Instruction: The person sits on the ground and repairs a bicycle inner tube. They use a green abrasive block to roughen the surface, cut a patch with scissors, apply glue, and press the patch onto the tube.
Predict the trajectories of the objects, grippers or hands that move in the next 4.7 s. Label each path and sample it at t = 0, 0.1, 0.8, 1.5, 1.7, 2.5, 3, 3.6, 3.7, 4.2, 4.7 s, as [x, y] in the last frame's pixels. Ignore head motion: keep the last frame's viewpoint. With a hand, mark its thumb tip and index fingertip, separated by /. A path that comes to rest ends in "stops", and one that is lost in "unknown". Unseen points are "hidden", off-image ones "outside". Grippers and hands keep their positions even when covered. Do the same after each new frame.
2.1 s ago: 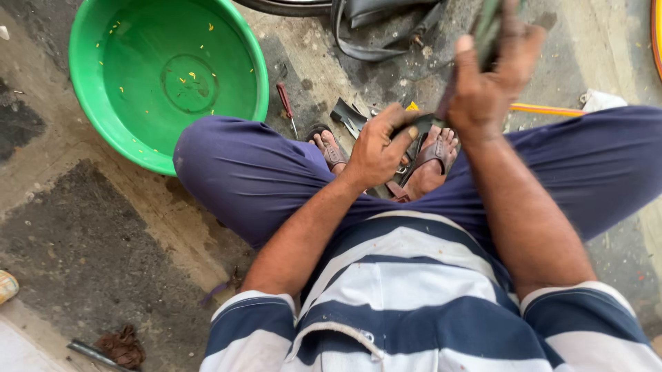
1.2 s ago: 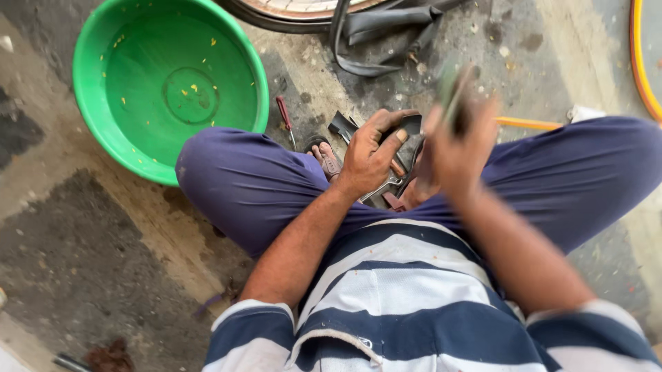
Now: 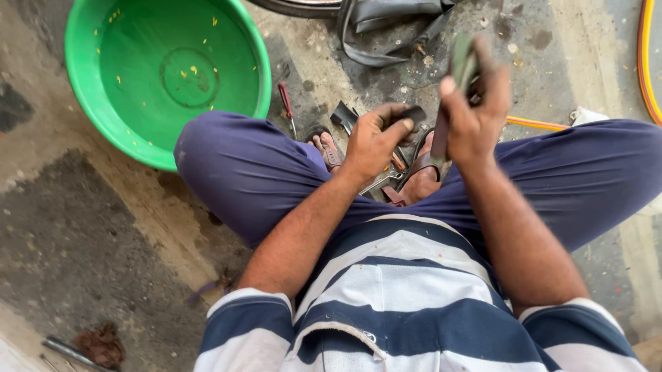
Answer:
green abrasive block: [456, 91] [440, 116] [430, 152] [503, 73] [467, 86] [458, 85] [495, 46] [435, 131] [458, 78] [437, 114] [444, 93]
small black rubber patch: [413, 115] [402, 111] [408, 124] [433, 125] [422, 134] [421, 126] [429, 122] [416, 123] [417, 121] [414, 112] [412, 125]
left hand: [410, 121]/[419, 112] [407, 118]/[413, 111] [409, 130]/[418, 116] [422, 138]/[435, 121] [421, 143]/[435, 126] [422, 134]/[438, 116] [419, 133]/[434, 111] [417, 128]/[431, 107] [417, 131]/[429, 113] [407, 117]/[414, 107] [414, 130]/[420, 120]
right hand: [449, 81]/[482, 40] [437, 100]/[457, 61] [424, 140]/[451, 99] [477, 86]/[508, 59] [458, 89]/[489, 63] [445, 94]/[484, 56] [467, 51]/[512, 18] [437, 109]/[470, 74] [443, 85]/[480, 50] [431, 113]/[454, 74] [430, 101]/[465, 61]

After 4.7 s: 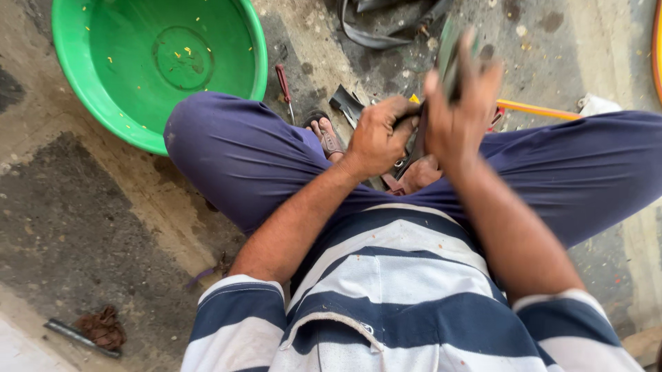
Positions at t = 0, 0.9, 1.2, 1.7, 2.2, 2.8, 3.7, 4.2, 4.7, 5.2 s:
green abrasive block: [446, 77] [475, 41] [455, 82] [492, 36] [491, 71] [459, 72] [503, 49] [475, 100] [449, 105] [438, 108]
small black rubber patch: [413, 112] [421, 107] [417, 112] [427, 108] [434, 105] [418, 119] [431, 117] [432, 115] [407, 106] [412, 107]
left hand: [414, 117]/[421, 107] [416, 115]/[423, 106] [419, 118]/[432, 103] [418, 121]/[433, 102] [423, 120]/[439, 96] [420, 121]/[429, 112] [422, 125]/[438, 113] [426, 126]/[441, 107] [412, 114]/[420, 108] [410, 115]/[418, 103]
right hand: [432, 86]/[468, 42] [450, 49]/[503, 2] [437, 91]/[477, 51] [465, 41]/[510, 2] [479, 59]/[513, 22] [444, 79]/[484, 42] [476, 54]/[522, 19] [459, 77]/[500, 39] [449, 87]/[475, 48] [432, 100]/[453, 60]

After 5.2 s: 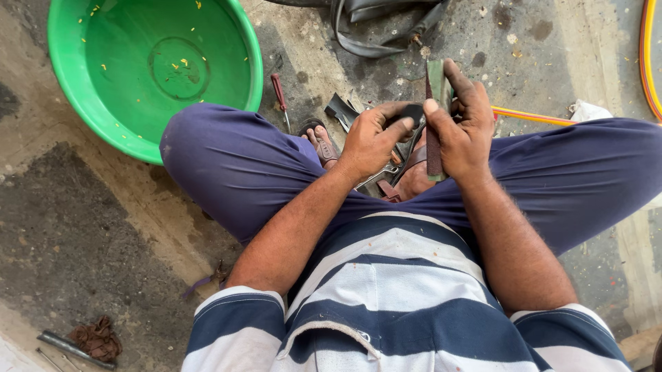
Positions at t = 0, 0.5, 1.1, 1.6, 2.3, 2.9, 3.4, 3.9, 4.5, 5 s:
green abrasive block: [438, 114] [440, 113] [427, 116] [452, 57] [436, 119] [453, 101] [484, 47] [505, 68] [469, 95] [443, 118]
small black rubber patch: [412, 113] [416, 111] [400, 127] [413, 119] [407, 130] [419, 117] [423, 122] [429, 123] [427, 133] [414, 113]
left hand: [410, 121]/[417, 109] [411, 121]/[414, 109] [412, 127]/[419, 114] [418, 127]/[431, 106] [422, 130]/[432, 110] [413, 125]/[422, 110] [417, 129]/[428, 118] [417, 134]/[434, 119] [426, 140]/[438, 127] [414, 120]/[423, 116]
right hand: [431, 106]/[452, 66] [430, 110]/[454, 68] [416, 115]/[448, 71] [439, 74]/[476, 33] [430, 109]/[468, 68] [448, 96]/[484, 59] [460, 61]/[499, 20] [471, 82]/[513, 46] [452, 102]/[487, 71] [443, 110]/[459, 74]

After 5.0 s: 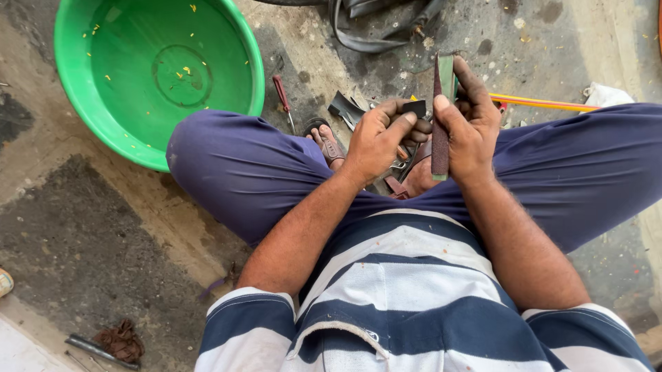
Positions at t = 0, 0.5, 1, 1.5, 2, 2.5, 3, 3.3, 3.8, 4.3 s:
green abrasive block: [444, 112] [426, 116] [447, 63] [487, 40] [470, 63] [442, 107] [447, 101] [442, 104] [426, 109] [447, 58]
small black rubber patch: [414, 109] [400, 127] [409, 120] [424, 113] [409, 105] [415, 112] [415, 110] [405, 109] [406, 111] [409, 120]
right hand: [443, 104]/[458, 66] [418, 121]/[449, 74] [431, 74]/[463, 28] [463, 54]/[498, 16] [455, 64]/[488, 25] [432, 100]/[454, 58] [433, 95]/[459, 51] [430, 100]/[457, 54] [419, 104]/[442, 61] [436, 72]/[472, 28]

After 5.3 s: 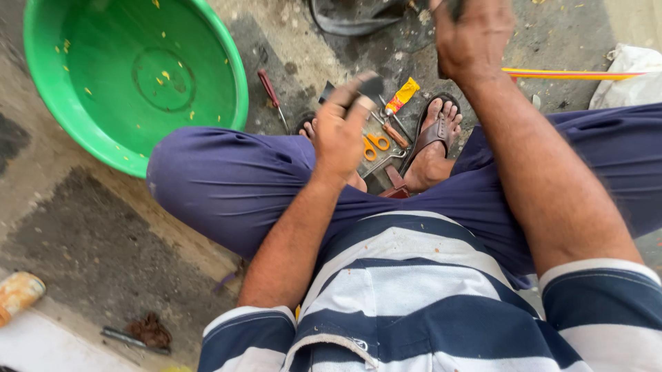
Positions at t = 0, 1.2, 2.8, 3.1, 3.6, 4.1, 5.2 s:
green abrasive block: [449, 16] [416, 30] [440, 56] [446, 62] stops
small black rubber patch: [370, 88] [357, 85] [377, 96] [381, 107] [380, 101] [380, 100] hidden
left hand: [369, 100]/[376, 79] [355, 88]/[358, 75] [374, 100]/[377, 86] [378, 110]/[379, 96] [379, 105]/[380, 90] [379, 104]/[380, 90] [374, 98]/[359, 71]
right hand: [438, 3]/outside [388, 109]/[369, 99] [452, 68]/[470, 42] outside unknown

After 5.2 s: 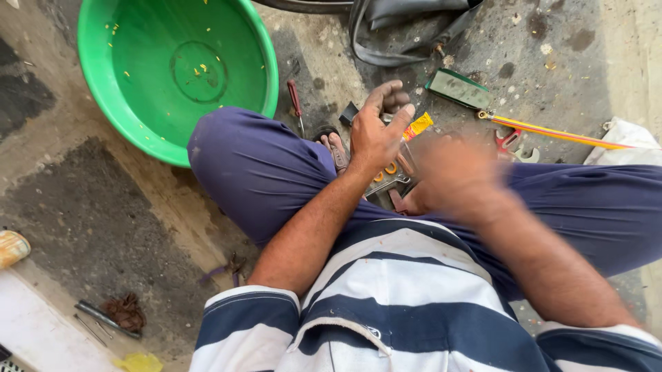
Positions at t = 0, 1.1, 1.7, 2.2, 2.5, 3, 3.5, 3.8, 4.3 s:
yellow glue tube: [418, 126] [418, 126] [418, 126] [418, 126] [417, 140] [429, 126] [442, 111] [473, 97] [464, 116]
black bicycle inner tube: [405, 14] [405, 14] [405, 14] [405, 14] [405, 14] [405, 14] [458, 29] [420, 77] [411, 108]
left hand: [407, 108]/[397, 83] [405, 99]/[405, 80] [391, 105]/[388, 84] [408, 96]/[409, 73] [429, 96]/[419, 74] [499, 45]/[492, 10] [487, 57]/[489, 33] [448, 122]/[458, 67] [408, 167]/[419, 118]
right hand: [445, 175]/[446, 159] [453, 96]/[471, 84] [457, 98]/[470, 90] [428, 68]/[441, 46] [421, 134]/[416, 123] [418, 147]/[417, 142] [426, 118]/[427, 112] [482, 49]/[448, 58] [452, 76]/[441, 45]

